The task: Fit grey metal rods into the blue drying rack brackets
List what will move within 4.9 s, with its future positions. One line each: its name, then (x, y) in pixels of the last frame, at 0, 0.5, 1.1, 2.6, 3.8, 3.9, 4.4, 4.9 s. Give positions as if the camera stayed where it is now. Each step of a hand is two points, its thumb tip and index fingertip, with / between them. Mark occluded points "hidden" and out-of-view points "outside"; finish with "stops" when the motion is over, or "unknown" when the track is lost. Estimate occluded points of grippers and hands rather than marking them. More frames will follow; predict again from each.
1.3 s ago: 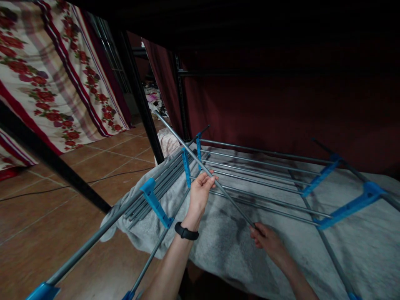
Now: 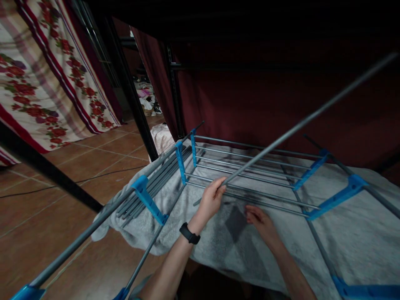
grey metal rod: (275, 144) (254, 192) (245, 203) (253, 208) (241, 196) stops
left hand: (226, 188)/(229, 180) (215, 197)/(222, 193) (213, 200)/(217, 201) (204, 203)/(209, 203) (197, 194)/(197, 191) unknown
right hand: (248, 213)/(245, 209) (273, 207)/(272, 201) (289, 210)/(293, 212) (300, 215)/(301, 214) (317, 201)/(315, 208) (317, 201)/(315, 207) (321, 198)/(320, 205) (338, 204)/(326, 203)

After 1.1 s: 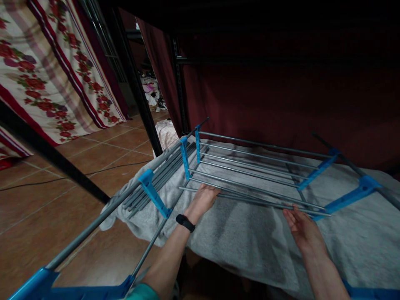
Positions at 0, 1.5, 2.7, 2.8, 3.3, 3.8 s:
grey metal rod: (249, 200) (256, 206) (245, 194) stops
left hand: (216, 197)/(220, 197) (208, 199)/(212, 199) (200, 189)/(201, 187) unknown
right hand: (293, 210)/(297, 211) (304, 215)/(306, 214) (324, 202)/(321, 208) (324, 201)/(321, 207) (329, 198)/(327, 205) (346, 205)/(333, 203)

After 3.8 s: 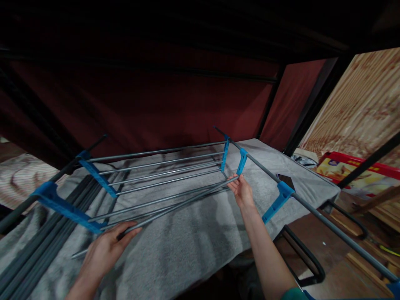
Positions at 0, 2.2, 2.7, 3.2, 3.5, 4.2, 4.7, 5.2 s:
grey metal rod: (176, 208) (165, 209) (162, 211) (174, 204) (167, 206) (128, 209) (113, 209) (97, 201)
left hand: (138, 230)/(137, 225) (81, 223)/(82, 213) (75, 221)/(79, 213) (75, 221)/(77, 213) (80, 220)/(80, 211) (93, 217)/(91, 206) (106, 214)/(104, 204) (117, 212)/(117, 202)

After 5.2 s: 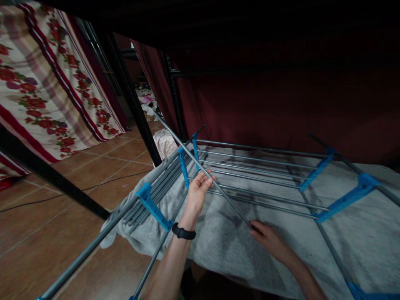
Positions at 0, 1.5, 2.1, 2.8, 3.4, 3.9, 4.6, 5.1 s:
grey metal rod: (200, 166) (225, 125) (286, 169) (257, 205) (254, 208) (255, 209) (253, 207) (252, 207)
left hand: (213, 179)/(212, 172) (230, 193)/(231, 183) (217, 200)/(225, 193) (208, 205)/(221, 201) (204, 202)/(211, 204) stops
right hand: (252, 232)/(247, 230) (252, 222)/(247, 217) (277, 210)/(272, 205) (296, 209)/(293, 203) (301, 214)/(301, 212) (303, 215)/(303, 213) (305, 220)/(306, 215) (308, 221)/(309, 216)

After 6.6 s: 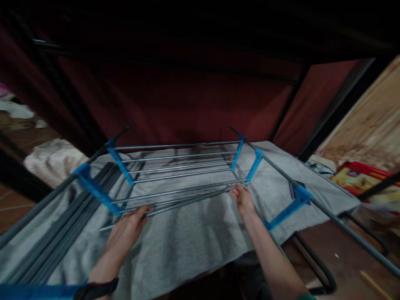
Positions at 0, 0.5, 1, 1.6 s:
grey metal rod: (186, 202) (193, 196) (195, 196) (197, 195)
left hand: (146, 216)/(151, 210) (155, 212)/(155, 208) (154, 212)/(153, 209) (159, 213)/(157, 209)
right hand: (238, 183)/(241, 187) (248, 177)/(248, 180) (252, 176)/(251, 178) (251, 174)/(250, 177)

